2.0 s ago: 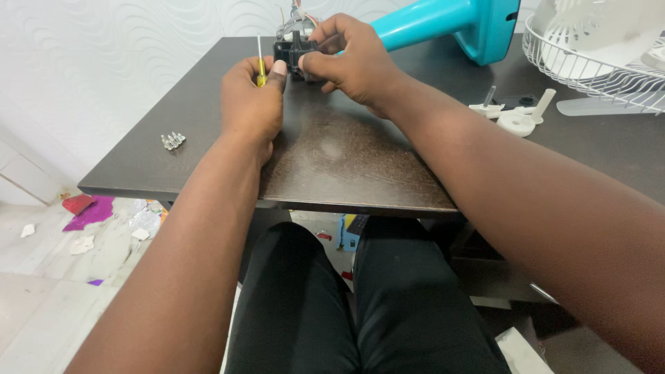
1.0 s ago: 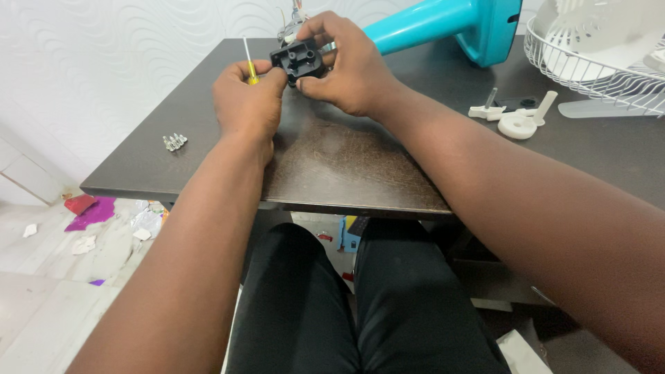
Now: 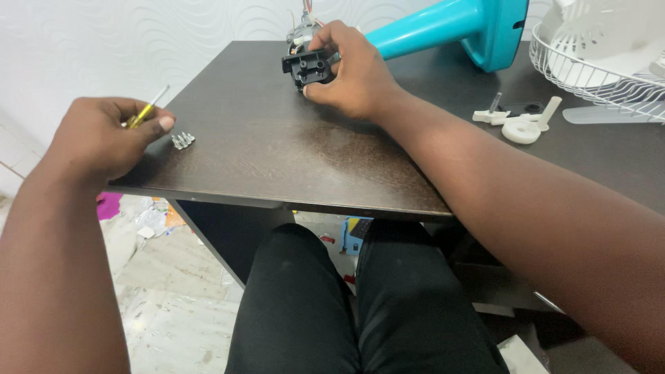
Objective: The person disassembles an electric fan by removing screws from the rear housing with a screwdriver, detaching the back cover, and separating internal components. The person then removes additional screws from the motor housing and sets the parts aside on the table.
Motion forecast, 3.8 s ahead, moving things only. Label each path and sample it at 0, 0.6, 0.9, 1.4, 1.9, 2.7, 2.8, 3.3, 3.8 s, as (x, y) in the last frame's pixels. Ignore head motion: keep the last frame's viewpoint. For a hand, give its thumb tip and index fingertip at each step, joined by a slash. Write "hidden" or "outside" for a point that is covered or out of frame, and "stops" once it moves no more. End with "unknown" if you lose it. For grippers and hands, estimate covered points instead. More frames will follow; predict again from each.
yellow-handled screwdriver: (144, 112) (150, 118) (149, 119) (148, 119) (110, 100) (261, 69) (260, 72) (275, 76) (295, 76)
black plastic gearbox housing: (309, 69) (312, 70) (313, 70) (313, 68) (317, 66) (312, 87) (312, 89) (325, 90) (344, 88)
left hand: (171, 122)/(155, 121) (172, 131)/(171, 136) (173, 128)/(176, 136) (164, 132)/(175, 139) (135, 92)/(140, 111) (296, 73)/(291, 77) (296, 76)/(289, 79) (308, 88)/(301, 90) (326, 93)/(315, 96)
right hand: (310, 92)/(317, 51) (314, 93)/(320, 53) (312, 92)/(321, 52) (313, 92)/(324, 53) (312, 86)/(329, 55) (318, 105)/(326, 76) (318, 106)/(325, 76) (325, 114)/(328, 89) (372, 141)/(375, 86)

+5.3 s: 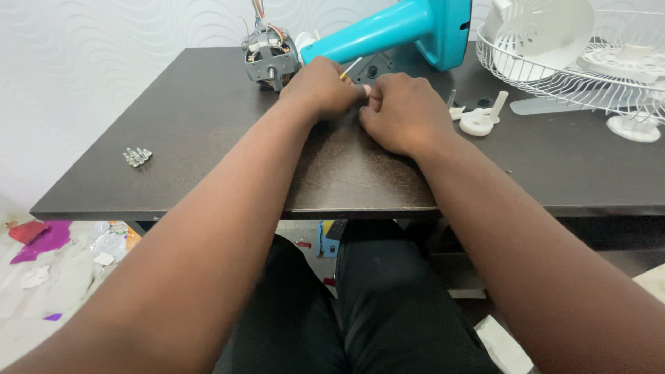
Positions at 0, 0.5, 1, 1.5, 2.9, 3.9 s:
yellow-handled screwdriver: (346, 73) (346, 63) (350, 69) (344, 66) (323, 70) (318, 51)
black plastic gearbox housing: (372, 69) (377, 76) (381, 85) (371, 90) (434, 85) (434, 85)
left hand: (365, 92)/(344, 94) (363, 89)/(353, 67) (367, 98)/(361, 83) (359, 88)/(354, 78) (314, 32)/(332, 70) (226, 35)/(238, 60)
right hand: (367, 112)/(380, 115) (375, 101)/(391, 80) (379, 103)/(395, 88) (371, 109)/(383, 79) (321, 87)/(326, 92) (313, 70)/(325, 83)

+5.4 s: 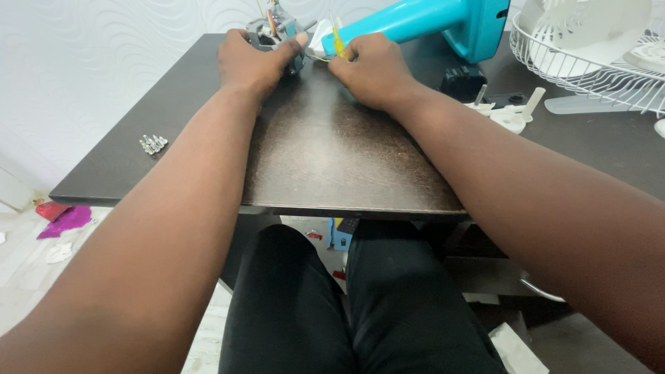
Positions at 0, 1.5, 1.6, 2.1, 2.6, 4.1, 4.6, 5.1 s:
yellow-handled screwdriver: (339, 44) (391, 13) (391, 14) (389, 13) (373, 15) (336, 28) (338, 24) (341, 24)
grey metal fan motor: (276, 42) (294, 50) stops
left hand: (297, 40)/(243, 34) (292, 53)/(291, 35) (291, 49)/(286, 31) (289, 47)/(287, 23) (273, 38)/(267, 19) (282, 63)/(280, 25) (280, 71)/(276, 27) (282, 69)/(260, 18)
right hand: (334, 63)/(346, 63) (358, 29)/(378, 27) (362, 33)/(380, 27) (362, 36)/(378, 29) (341, 36)/(365, 36) (313, 76)/(336, 48) (315, 64)/(335, 43) (318, 65)/(337, 43)

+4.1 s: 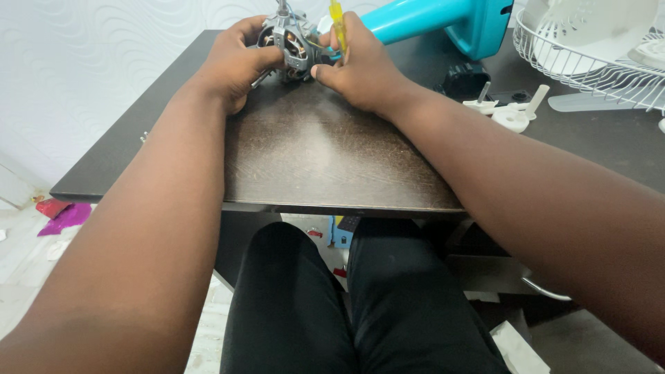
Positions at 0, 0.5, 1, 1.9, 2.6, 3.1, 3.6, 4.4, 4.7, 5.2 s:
yellow-handled screwdriver: (339, 25) (340, 21) (343, 21) (335, 19) (335, 18) (320, 47) (321, 46) (316, 47) (308, 40) (323, 42)
left hand: (283, 60)/(281, 22) (281, 68)/(278, 24) (283, 67)/(262, 15) (238, 57)/(250, 30) (268, 32)/(251, 24) (258, 31)/(254, 27) (257, 25)/(257, 31) (262, 22)/(264, 5) (261, 19)/(264, 6) (257, 18)/(262, 12)
right hand: (315, 74)/(338, 45) (317, 61)/(337, 41) (320, 62)/(339, 41) (306, 54)/(332, 45) (322, 29)/(330, 23) (326, 39)/(326, 45) (331, 38)/(329, 49) (322, 37)/(332, 70) (312, 29)/(332, 59) (308, 46)/(327, 42)

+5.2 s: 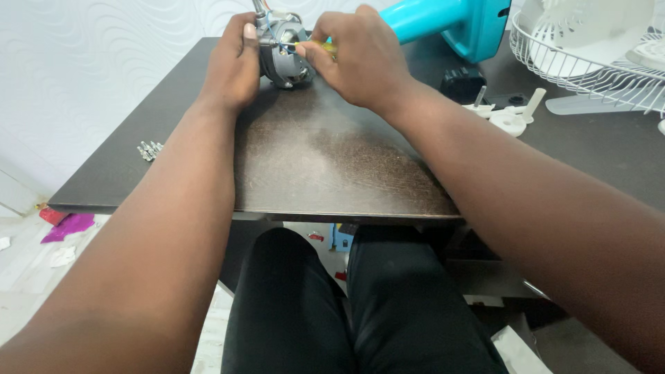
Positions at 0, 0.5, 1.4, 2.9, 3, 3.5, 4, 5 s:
yellow-handled screwdriver: (317, 47) (318, 31) (340, 23) (395, 14) (399, 15) (429, 18) (432, 21) hidden
grey metal fan motor: (284, 51) (284, 55) (256, 41) (240, 37) (239, 38) (240, 38) (238, 38) (175, 65)
teal fan stand with dark base plate: (449, 18) (449, 18) (449, 18) (444, 19) (443, 20) (447, 23) (449, 24) (334, 19)
left hand: (252, 24)/(257, 17) (290, 38)/(260, 20) (289, 66)/(225, 10) (274, 45)/(203, 18) (273, 44)/(202, 17) (256, 32)/(194, 15) (245, 28)/(193, 14) (285, 5)/outside
right hand: (302, 51)/(321, 47) (326, 28)/(346, 45) (350, 19)/(365, 46) (376, 15)/(378, 39) (378, 16)/(381, 38) (392, 16)/(412, 30) (387, 21)/(419, 25) (349, 29)/(366, 16)

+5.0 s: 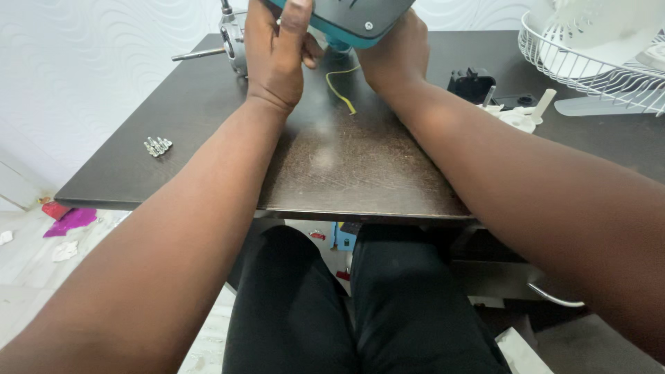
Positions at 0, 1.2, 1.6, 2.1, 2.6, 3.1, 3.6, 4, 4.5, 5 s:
yellow-handled screwdriver: hidden hidden hidden outside (415, 32) (415, 96) (404, 110) (410, 114) (418, 108) (408, 101)
teal fan stand with dark base plate: (343, 18) (310, 35) (296, 36) (291, 39) (296, 38) (312, 39) (314, 35) (315, 34) (328, 35) (326, 36)
left hand: (295, 4)/outside outside (205, 6)/(201, 28) (201, 7)/(209, 36) (200, 6)/(217, 49) (211, 3)/(240, 56) outside/(229, 45) outside/(244, 32) outside/(254, 28) outside/(262, 46)
right hand: (357, 29)/(373, 15) (372, 63)/(397, 65) (391, 43)/(378, 59) outside/(414, 17) (413, 46)/(422, 54) (416, 108)/(422, 117) (408, 119)/(411, 130) (412, 118)/(411, 130) (421, 107)/(417, 125) (413, 104)/(423, 113)

